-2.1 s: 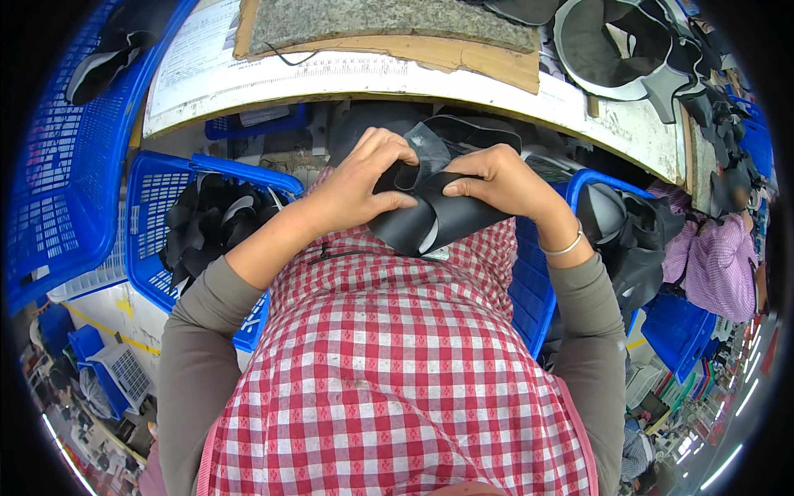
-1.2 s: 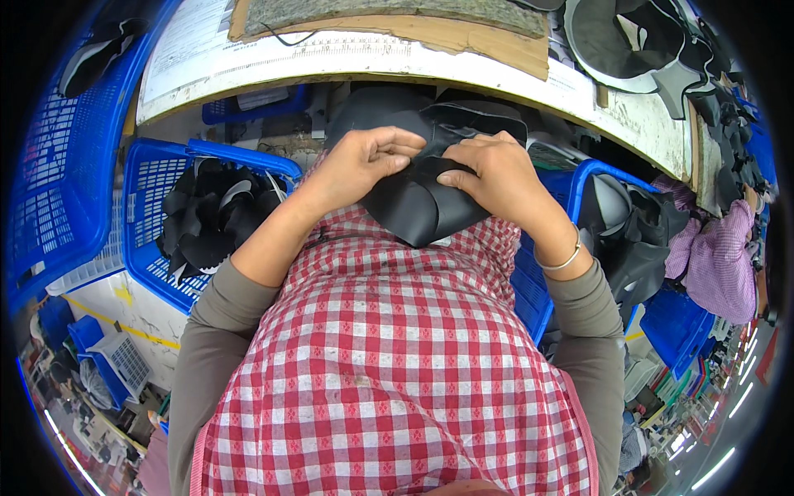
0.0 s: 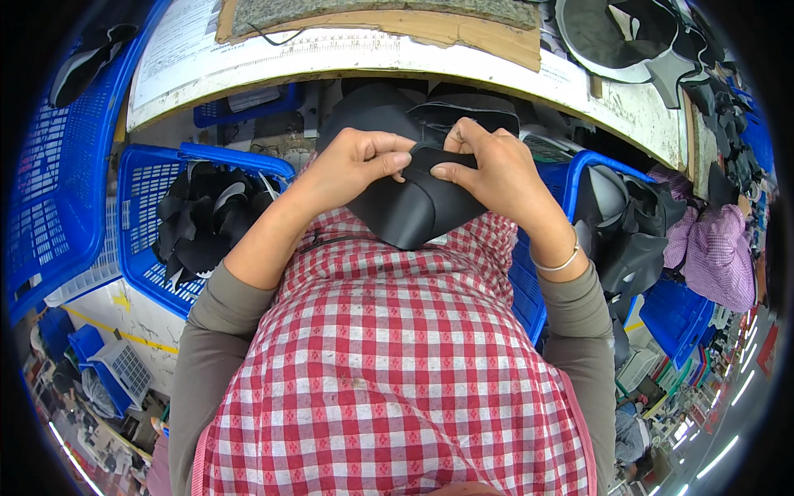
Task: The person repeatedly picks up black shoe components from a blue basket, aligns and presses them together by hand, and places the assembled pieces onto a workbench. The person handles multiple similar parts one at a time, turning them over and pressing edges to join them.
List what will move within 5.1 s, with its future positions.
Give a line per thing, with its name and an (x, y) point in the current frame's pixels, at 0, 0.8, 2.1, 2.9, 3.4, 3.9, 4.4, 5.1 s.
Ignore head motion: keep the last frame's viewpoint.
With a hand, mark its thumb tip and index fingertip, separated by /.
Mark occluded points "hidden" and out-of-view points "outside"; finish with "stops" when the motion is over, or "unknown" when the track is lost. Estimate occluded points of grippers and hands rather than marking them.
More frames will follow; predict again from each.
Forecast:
black leather shoe upper: (416, 188) (410, 194) (411, 190) (407, 193) (409, 195) (405, 202) (410, 194) (409, 122)
left hand: (412, 162)/(422, 154) (428, 188)/(440, 172) (448, 142)/(458, 134) (450, 146)/(445, 138) (441, 150)/(443, 142) (457, 180)/(459, 176) (406, 188)/(408, 170) (423, 177)/(417, 162)
right hand: (439, 172)/(454, 150) (453, 179)/(463, 153) (471, 160)/(503, 133) (465, 169)/(490, 137) (461, 173)/(492, 143) (469, 161)/(484, 173) (477, 179)/(481, 180) (462, 176)/(475, 160)

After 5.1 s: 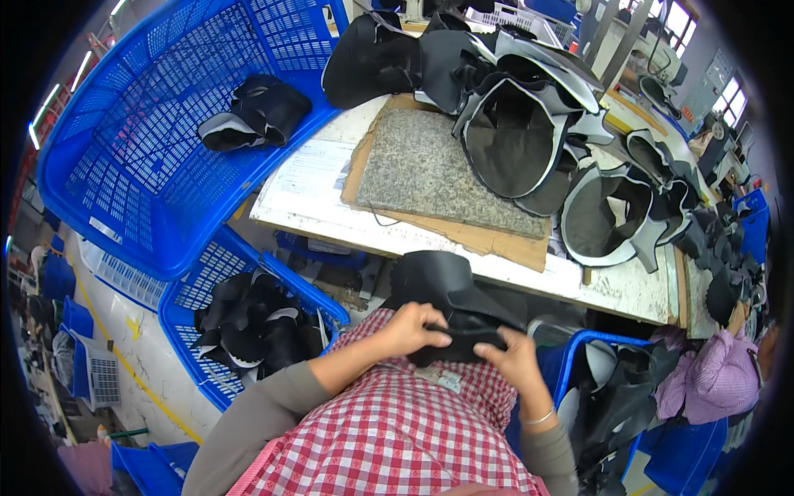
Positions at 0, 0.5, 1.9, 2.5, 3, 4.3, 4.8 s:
black leather shoe upper: (449, 304) (463, 143) (233, 80) stops
black leather shoe upper: (370, 62) (370, 62) (389, 67) (413, 229) (434, 226) (437, 249) (453, 235)
left hand: (452, 340)/(450, 330) (437, 179)/(456, 136) (360, 44)/(356, 37) (383, 197)/(387, 181) (442, 256)/(452, 242) (341, 188)/(362, 180) (422, 275)/(432, 230)
right hand: (479, 344)/(489, 334) (499, 272)/(507, 264) (490, 287)/(486, 269) (474, 255)/(464, 246) (488, 247)/(484, 233) (505, 278)/(497, 268) (513, 241)/(510, 223)

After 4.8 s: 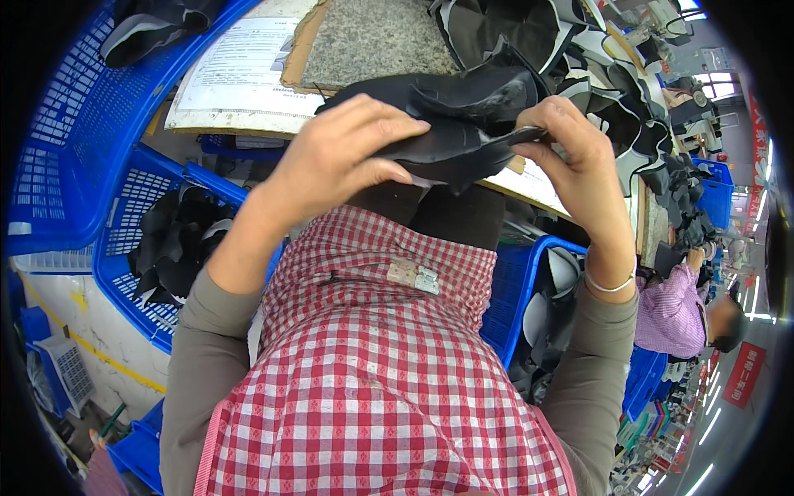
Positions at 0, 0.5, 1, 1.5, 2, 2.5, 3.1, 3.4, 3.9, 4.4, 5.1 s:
black leather shoe upper: (447, 130) (435, 126) (454, 124) (428, 220) (431, 252) (453, 210) (445, 218) (415, 231) (412, 258) (405, 254) (409, 259)
left hand: (404, 180)/(419, 121) (418, 89)/(431, 55) (435, 126)/(447, 71) (379, 249)/(392, 240) (384, 305)/(405, 294) (439, 243)/(455, 224) (416, 218)/(421, 206) (394, 278)/(406, 274) (419, 228)/(428, 215) (427, 238)/(424, 238) (408, 243)/(423, 235)
right hand: (523, 147)/(527, 128) (515, 162)/(514, 137) (512, 127)/(517, 100) (481, 302)/(492, 281) (463, 303)/(471, 293) (462, 263)/(467, 248) (404, 250)/(405, 247) (438, 231)/(431, 223) (450, 261)/(446, 242) (442, 259)/(441, 255) (438, 251)/(453, 238)

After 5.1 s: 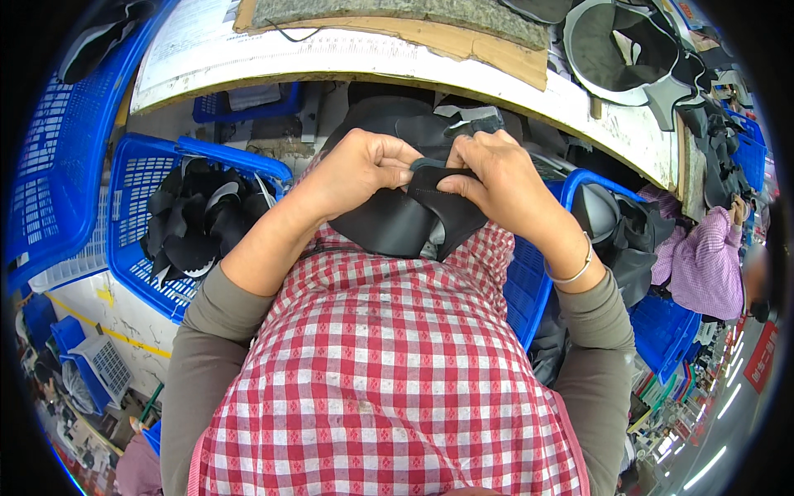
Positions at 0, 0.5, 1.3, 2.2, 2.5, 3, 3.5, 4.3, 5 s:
black leather shoe upper: (409, 198) (407, 198) (419, 200) (428, 201) (431, 200) (426, 212) (407, 199) (395, 195) (421, 186)
left hand: (407, 179)/(426, 169) (411, 178)/(426, 169) (428, 195)/(438, 176) (453, 158)/(459, 154) (450, 166)/(461, 160) (441, 190)/(421, 181) (457, 153)/(451, 155) (416, 143)/(425, 150) (414, 228)/(413, 208)
right hand: (445, 186)/(461, 169) (442, 183)/(458, 163) (469, 193)/(478, 167) (466, 183)/(496, 154) (465, 183)/(500, 150) (454, 178)/(481, 172) (441, 187)/(456, 168) (426, 177)/(455, 165) (458, 227)/(469, 213)

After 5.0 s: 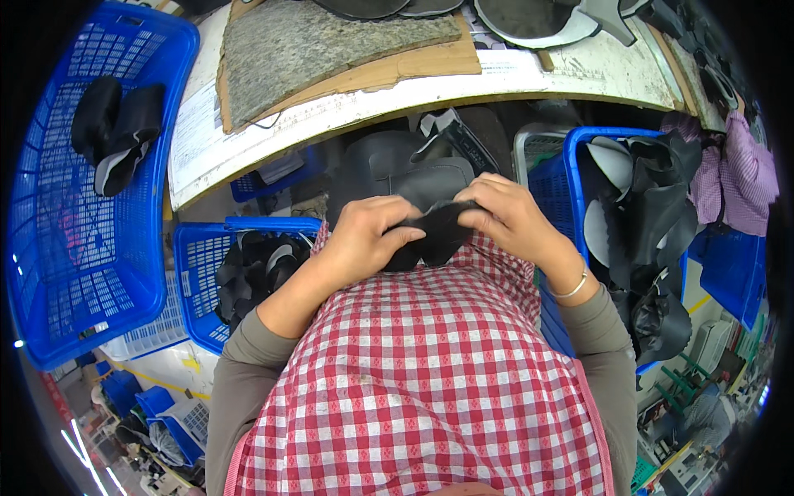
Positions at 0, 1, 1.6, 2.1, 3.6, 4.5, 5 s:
black leather shoe upper: (416, 198) (332, 24) (338, 52) outside (344, 35) (379, 51) outside
left hand: (422, 234)/(415, 219) (315, 115)/(333, 70) (302, 144)/(304, 126) (335, 89)/(352, 58) (311, 116)/(308, 86) (339, 121)/(352, 104) (431, 58)/outside
right hand: (458, 222)/(466, 207) (386, 83)/(379, 81) (483, 28)/(474, 21) (523, 121)/(467, 127) (380, 65)/(365, 55) (419, 94)/(417, 87) outside

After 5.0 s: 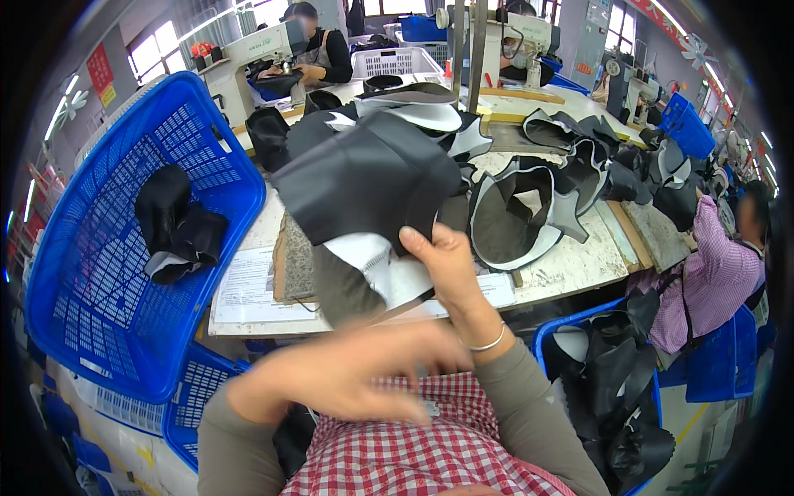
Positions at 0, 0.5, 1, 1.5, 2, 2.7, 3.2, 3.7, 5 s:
black leather shoe upper: (366, 198) (374, 261) (367, 263) (389, 276) (384, 306) (384, 333) (407, 370) (414, 369) (416, 375)
left hand: (396, 321)/(397, 273) (400, 313)/(405, 301) (373, 301)/(383, 280) (405, 346)/(415, 331) (361, 311)/(369, 308) (291, 303)/(299, 306) (392, 403)/(390, 388) (406, 393)/(412, 386) (394, 395)/(410, 389)
right hand: (403, 232)/(400, 242) (424, 281)/(414, 282) (417, 277)/(410, 283) (423, 286)/(409, 283) (406, 300)/(401, 300) (415, 353)/(414, 347) (422, 396)/(423, 395) (414, 403)/(413, 397) (410, 398)/(426, 394)

